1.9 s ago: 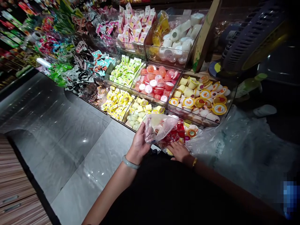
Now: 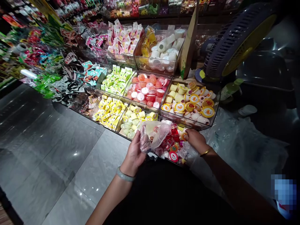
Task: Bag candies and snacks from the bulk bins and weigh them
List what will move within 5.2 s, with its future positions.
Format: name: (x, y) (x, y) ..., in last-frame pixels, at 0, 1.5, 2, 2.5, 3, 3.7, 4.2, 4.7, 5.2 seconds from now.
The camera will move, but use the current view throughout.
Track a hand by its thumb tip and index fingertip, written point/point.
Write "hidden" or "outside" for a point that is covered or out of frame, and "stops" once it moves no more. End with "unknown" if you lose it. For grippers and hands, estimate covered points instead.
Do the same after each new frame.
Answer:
clear plastic bag for jelly cups: (153, 136) (155, 139) (154, 138) (158, 137) (159, 138) (159, 138) (153, 140) (153, 139) (150, 137)
yellow jelly cup: (184, 136) (165, 132) (155, 134) hidden hidden hidden hidden hidden hidden
red jelly cup: hidden hidden hidden hidden hidden (183, 126) (157, 137) hidden hidden
left hand: (141, 131)/(145, 131) (145, 131)/(150, 130) (142, 130)/(147, 125) (142, 130)/(147, 125) (143, 129)/(147, 125) (144, 130)/(149, 125) (143, 131)/(148, 126) (141, 131)/(146, 127) (139, 132)/(144, 129)
right hand: (187, 137)/(186, 134) (165, 137)/(167, 129) (159, 146)/(162, 143) (192, 129)/(189, 131) (175, 136)/(172, 127) (179, 130)/(182, 120) (155, 144)/(156, 130) (164, 132)/(161, 132) (151, 117)/(151, 119)

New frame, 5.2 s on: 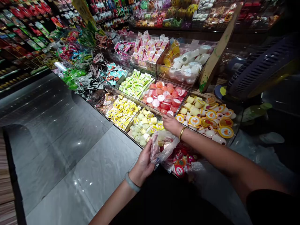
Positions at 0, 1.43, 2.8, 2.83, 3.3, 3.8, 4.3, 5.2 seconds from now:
clear plastic bag for jelly cups: (164, 146) (159, 146) (160, 145) (160, 145) (164, 149) (158, 150) (162, 150) (162, 156)
jelly cup with yellow-rimmed lid: hidden hidden (158, 126) (158, 126) (158, 126) (158, 131) (159, 137) hidden
left hand: (153, 138)/(159, 137) (150, 136)/(156, 136) (148, 137)/(153, 133) (147, 137)/(153, 133) (148, 141)/(155, 139) (148, 143)/(154, 143) (147, 141)/(154, 137) (145, 148)/(152, 144)
right hand: (164, 125)/(164, 126) (156, 120)/(155, 119) (165, 156)/(167, 150) (166, 158)/(169, 152) (168, 133)/(173, 139) (155, 128)/(156, 127) (162, 135)/(164, 135) (179, 147)/(173, 149)

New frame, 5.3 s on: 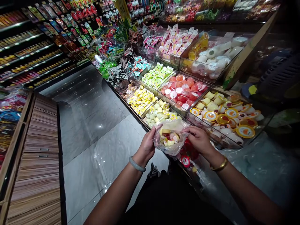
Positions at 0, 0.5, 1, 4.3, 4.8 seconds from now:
clear plastic bag for jelly cups: (170, 137) outside outside hidden outside
left hand: (156, 126)/(163, 125) outside/(157, 214) outside unknown
right hand: (186, 133)/(181, 134) outside outside unknown

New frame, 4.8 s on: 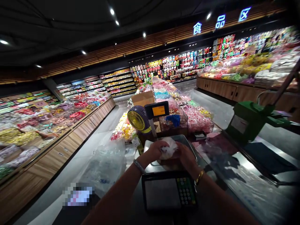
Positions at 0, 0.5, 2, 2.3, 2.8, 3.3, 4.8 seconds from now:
clear plastic bag for jelly cups: (168, 151) (167, 149) (169, 145) (170, 148) stops
left hand: (165, 152)/(170, 149) (166, 166)/(168, 154) (166, 143)/(163, 136) (166, 149)/(163, 141) (168, 188)/(167, 180) outside/(175, 220) outside
right hand: (178, 151)/(175, 142) (178, 151)/(178, 152) (178, 152)/(180, 141) (177, 154)/(178, 148) (199, 185)/(200, 175) (189, 197)/(196, 181) (194, 198)/(204, 181)

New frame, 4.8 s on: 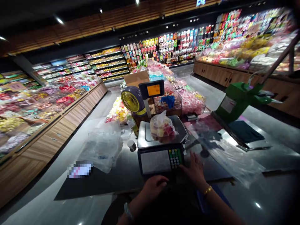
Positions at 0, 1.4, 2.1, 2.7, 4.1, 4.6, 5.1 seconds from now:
clear plastic bag for jelly cups: (162, 128) (162, 128) (162, 128) (163, 126) hidden hidden (105, 190)
small white price label: hidden hidden hidden (184, 147) (183, 145) (165, 153) (139, 184)
left hand: (165, 183)/(168, 180) (162, 140)/(163, 140) unknown
right hand: (181, 163)/(191, 150) (185, 152)/(186, 149) (186, 152)/(183, 152) (186, 153)/(184, 153) (184, 141)/(186, 143) (165, 153)/(166, 150) (142, 179)/(147, 179)

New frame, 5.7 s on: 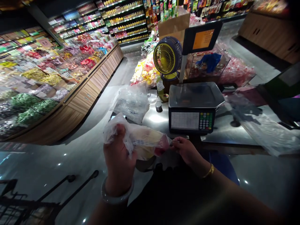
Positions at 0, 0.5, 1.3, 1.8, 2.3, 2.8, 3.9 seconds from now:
clear plastic bag for jelly cups: (142, 142) (140, 147) (147, 154) (141, 161) (129, 160) (110, 169) (112, 161)
small white price label: (171, 144) (167, 150) (160, 180) (131, 192) (102, 204) outside (84, 207)
left hand: (134, 144)/(126, 121) (128, 154)/(123, 136) (126, 153)/(126, 153) (116, 182)/(112, 159) (63, 189)/(78, 173) (7, 196)/(33, 197) (75, 173)/(78, 161)
right hand: (172, 141)/(175, 143) (169, 148)/(171, 149) (158, 158)/(158, 143) (126, 155)/(128, 155) (99, 149)/(105, 151) (92, 162)/(90, 153) (66, 164)/(62, 170)

